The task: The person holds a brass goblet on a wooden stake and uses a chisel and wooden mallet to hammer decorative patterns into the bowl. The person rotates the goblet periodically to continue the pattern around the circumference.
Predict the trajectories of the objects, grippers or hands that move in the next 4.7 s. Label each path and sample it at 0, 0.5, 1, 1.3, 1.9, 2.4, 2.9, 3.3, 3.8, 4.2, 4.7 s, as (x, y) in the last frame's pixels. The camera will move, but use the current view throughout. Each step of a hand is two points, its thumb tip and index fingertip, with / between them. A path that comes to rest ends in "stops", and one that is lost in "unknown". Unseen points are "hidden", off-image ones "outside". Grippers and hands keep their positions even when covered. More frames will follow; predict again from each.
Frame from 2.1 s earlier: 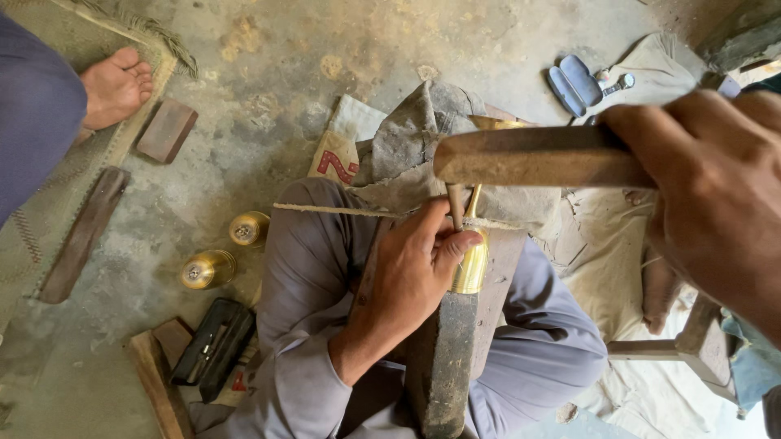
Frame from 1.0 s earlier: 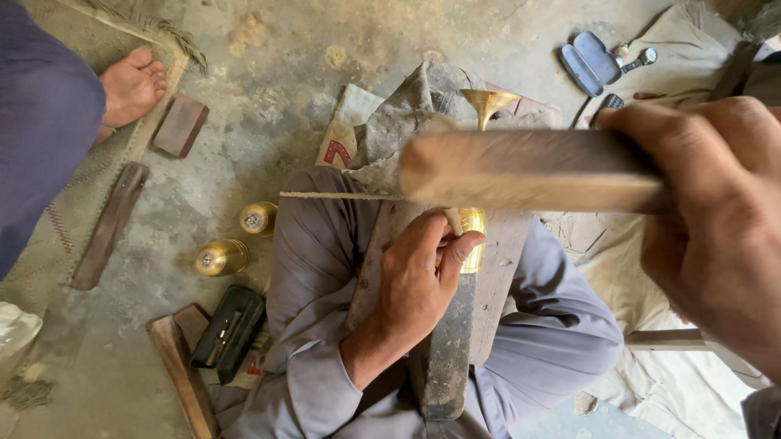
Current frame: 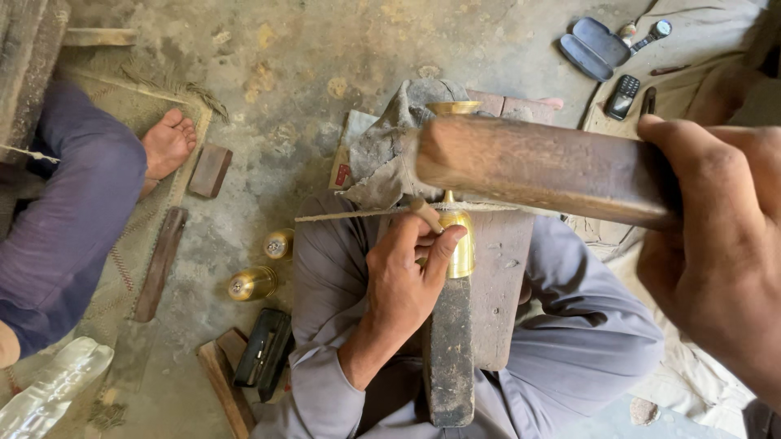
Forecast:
wooden mallet: (574, 173) (549, 185) (602, 179) (679, 185) (693, 307) (629, 264) (647, 230) (565, 181) (591, 154) (591, 132) (615, 148)
small metal chisel: (430, 217) (445, 230) (474, 213) (516, 212) (538, 238) (534, 237) (522, 232) (475, 214) (469, 209) (462, 210) (493, 196)
brass goblet: (454, 222) (462, 239) (472, 224) (457, 192) (457, 189) (450, 190) (456, 195) (454, 202) (457, 188) (460, 184) (462, 180)
left hand: (460, 233)/(441, 234) (465, 237)/(449, 227) (491, 234)/(467, 220) (507, 243)/(504, 209) (509, 264)/(529, 231) (500, 241)/(519, 232) (497, 255)/(514, 227) (487, 246)/(470, 221) (490, 230)/(468, 224) (490, 228)/(465, 225) (504, 228)/(481, 209)
right hand: (676, 199)/(673, 121) (635, 184)/(595, 113) (678, 177)/(663, 129) (685, 250)/(702, 194) (640, 332)/(657, 329) (623, 306)/(645, 279) (627, 259)/(651, 223) (632, 203)/(622, 159) (626, 209)/(670, 181) (616, 202)/(663, 175) (641, 198)/(673, 174)

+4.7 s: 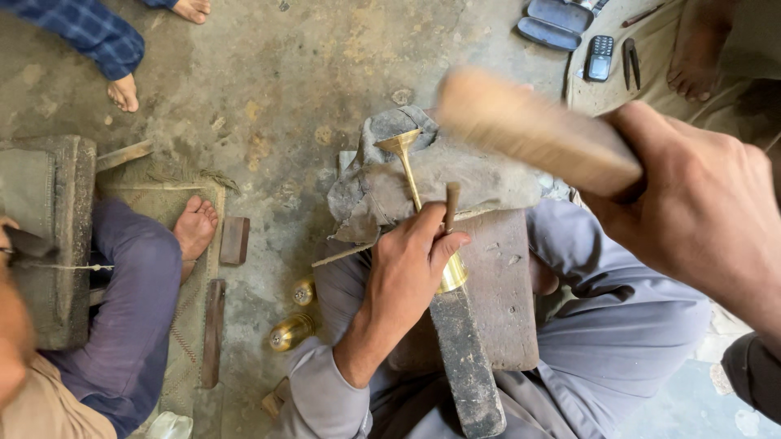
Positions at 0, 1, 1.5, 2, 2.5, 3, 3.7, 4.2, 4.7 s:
wooden mallet: (549, 137) (611, 320) (592, 319) (664, 271) (615, 261) (649, 266) (604, 234) (621, 191) (665, 171)
small metal chisel: (450, 210) (524, 272) (522, 223) (513, 233) (508, 231) (522, 236) (510, 226) (473, 212) (405, 219)
brass goblet: (417, 204) (414, 204) (408, 190) (414, 194) (416, 192) (417, 197) (415, 198) (410, 207) (391, 202)
left hand: (468, 238)/(444, 224) (495, 270)/(505, 271) (500, 247)/(507, 219) (486, 262)/(512, 221) (483, 262)/(496, 224) (490, 259)/(502, 233) (483, 245)/(499, 227) (466, 247)/(460, 218) (424, 247)/(410, 222)
right hand: (588, 179)/(614, 147) (546, 336)/(579, 329) (548, 337)/(580, 331) (591, 294)/(624, 293) (587, 296)/(632, 277) (599, 301)/(640, 300) (583, 274)/(623, 266) (623, 244)/(658, 194) (641, 273)/(665, 222)

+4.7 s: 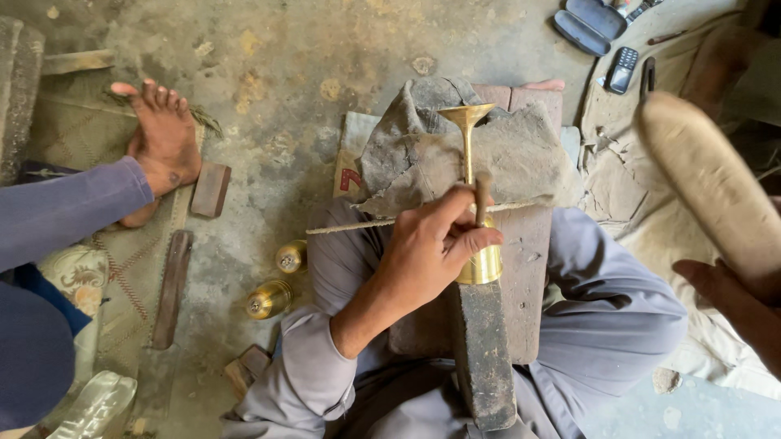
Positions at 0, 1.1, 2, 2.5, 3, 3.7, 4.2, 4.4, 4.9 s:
wooden mallet: (720, 195) (673, 296) (700, 369) (671, 370) (644, 368) (664, 321) (680, 215) (689, 156) (582, 158)
small metal chisel: (482, 201) (562, 257) (584, 281) (584, 285) (575, 297) (574, 268) (543, 215) (512, 198) (450, 207)
brass goblet: (469, 180) (478, 193) (483, 183) (482, 181) (477, 183) (480, 179) (482, 181) (472, 182) (466, 229)
left hand: (501, 234)/(485, 205) (524, 255)/(554, 254) (540, 263)/(568, 268) (545, 266)/(562, 268) (540, 284)/(550, 283) (535, 246)/(563, 255) (527, 242)/(535, 211) (511, 237)/(506, 209) (463, 238)/(449, 221)
right hand: (674, 287)/(707, 243) (672, 340)/(729, 312) (611, 361)/(672, 365) (612, 364)/(673, 377) (593, 354)/(662, 368) (644, 336)/(736, 335) (710, 275)/outside (709, 223)/(741, 166) (681, 155)/(644, 91)

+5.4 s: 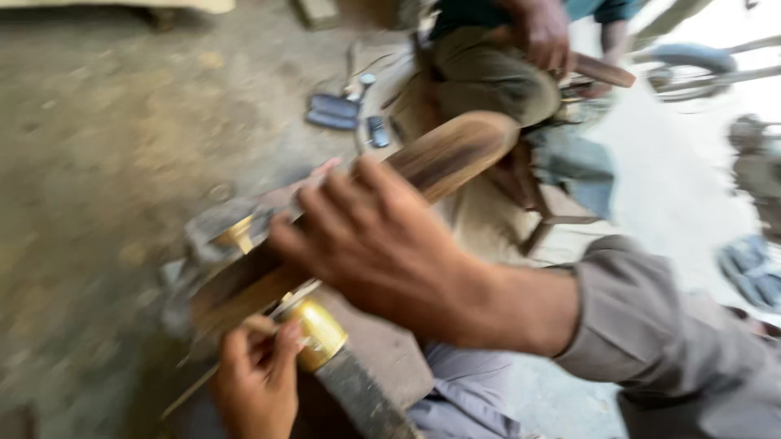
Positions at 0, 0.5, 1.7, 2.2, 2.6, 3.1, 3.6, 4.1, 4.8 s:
wooden mallet: (354, 226) (340, 177) (200, 230) (247, 240) (234, 222) (278, 218) (297, 201) (335, 156) (387, 201)
small metal chisel: (271, 329) (224, 306) (220, 311) (233, 312) (235, 305) (244, 295) (253, 287) (268, 281) (309, 260)
brass goblet: (295, 312) (271, 305) (252, 306) (245, 309) (267, 330) (275, 332) (282, 338) (239, 281) (249, 285)
left hand: (288, 326)/(273, 328) (250, 303)/(233, 296) (250, 308)/(236, 311) (254, 309)/(239, 303) (262, 308)/(245, 308) (268, 303)/(254, 308) (276, 296)/(259, 291) (293, 294)/(275, 287) (307, 284)/(295, 269)
right hand: (317, 238)/(272, 197) (404, 204)/(357, 138) (256, 207)/(205, 181) (274, 200)/(226, 179) (299, 197)/(242, 172) (325, 194)/(265, 170) (365, 185)/(302, 154) (386, 189)/(341, 170) (431, 199)/(409, 168)

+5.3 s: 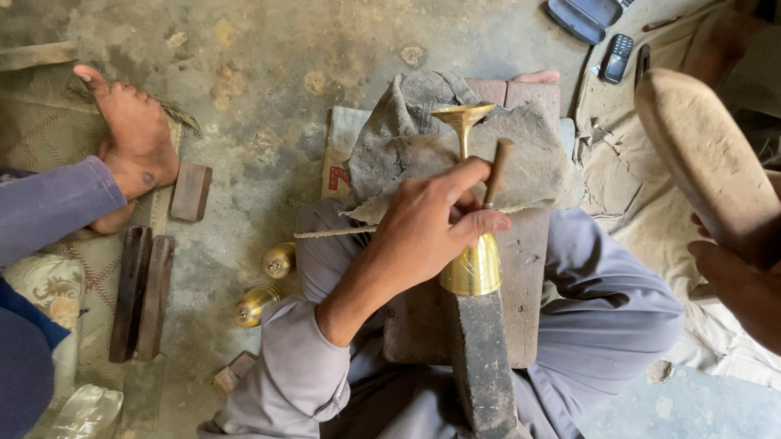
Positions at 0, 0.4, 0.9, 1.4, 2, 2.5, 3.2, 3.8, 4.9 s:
wooden mallet: (714, 165) (714, 123) (650, 167) (686, 131) (679, 190) (637, 151) (575, 121) (561, 169) (565, 149)
small metal chisel: (497, 174) (523, 177) (530, 181) (525, 185) (493, 192) (463, 190) (472, 196) (452, 209) (456, 197)
brass goblet: (467, 205) (463, 167) (465, 168) (460, 168) (455, 188) (458, 207) (458, 187) (469, 212) (467, 218)
left hand: (507, 218)/(487, 198) (521, 223)/(506, 191) (523, 229)/(505, 202) (518, 230)/(507, 197) (489, 233)/(478, 205) (479, 226)/(458, 208) (489, 231)/(467, 212) (480, 225)/(461, 219) (489, 228)/(462, 225)
right hand: (701, 245)/(717, 194) (716, 219)/(716, 176) (696, 218)/(704, 151) (696, 213)/(719, 150) (680, 209)/(669, 139) (669, 192)/(663, 127) (649, 176)/(636, 133) (632, 174)/(626, 116) (644, 150)/(634, 96)

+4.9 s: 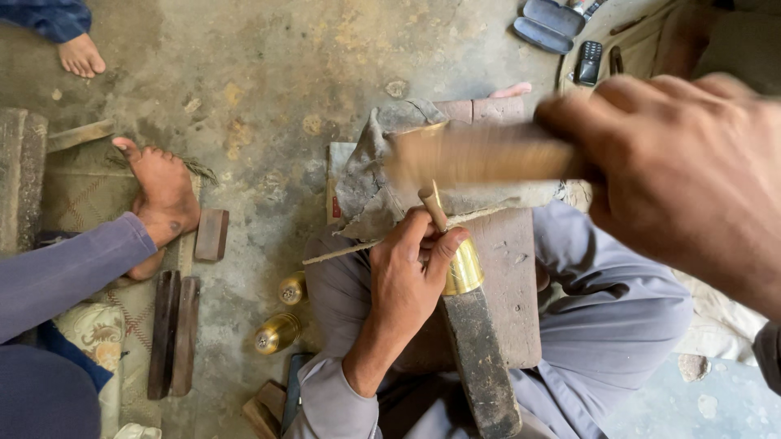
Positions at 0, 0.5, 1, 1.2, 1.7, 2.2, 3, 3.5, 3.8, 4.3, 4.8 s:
wooden mallet: (519, 154) (563, 158) (631, 131) (634, 161) (656, 99) (484, 91) (556, 62) (570, 154) (564, 94) (525, 79) (548, 109)
small metal chisel: (434, 210) (452, 215) (490, 207) (466, 199) (470, 195) (448, 207) (444, 194) (520, 198) (473, 195) (452, 203) (459, 209)
brass goblet: (448, 227) (442, 208) (438, 202) (435, 192) (432, 192) (434, 199) (431, 186) (434, 186) (434, 197) (430, 196) (428, 204)
left hand: (466, 233)/(445, 234) (475, 233)/(450, 230) (493, 244)/(477, 223) (485, 230)/(466, 221) (481, 230)/(464, 197) (470, 233)/(447, 222) (473, 214)/(447, 211) (501, 223)/(502, 206) (489, 228)/(465, 212) (478, 228)/(450, 220) (475, 229)/(451, 222)
right hand: (587, 145)/(568, 99) (624, 161)/(602, 106) (647, 186)/(636, 136) (645, 198)/(659, 146) (590, 168)/(601, 130) (540, 146)/(534, 108) (528, 140)/(544, 68) (569, 189)/(593, 163) (572, 152)/(587, 115) (558, 141)/(567, 115) (576, 162)/(595, 124)

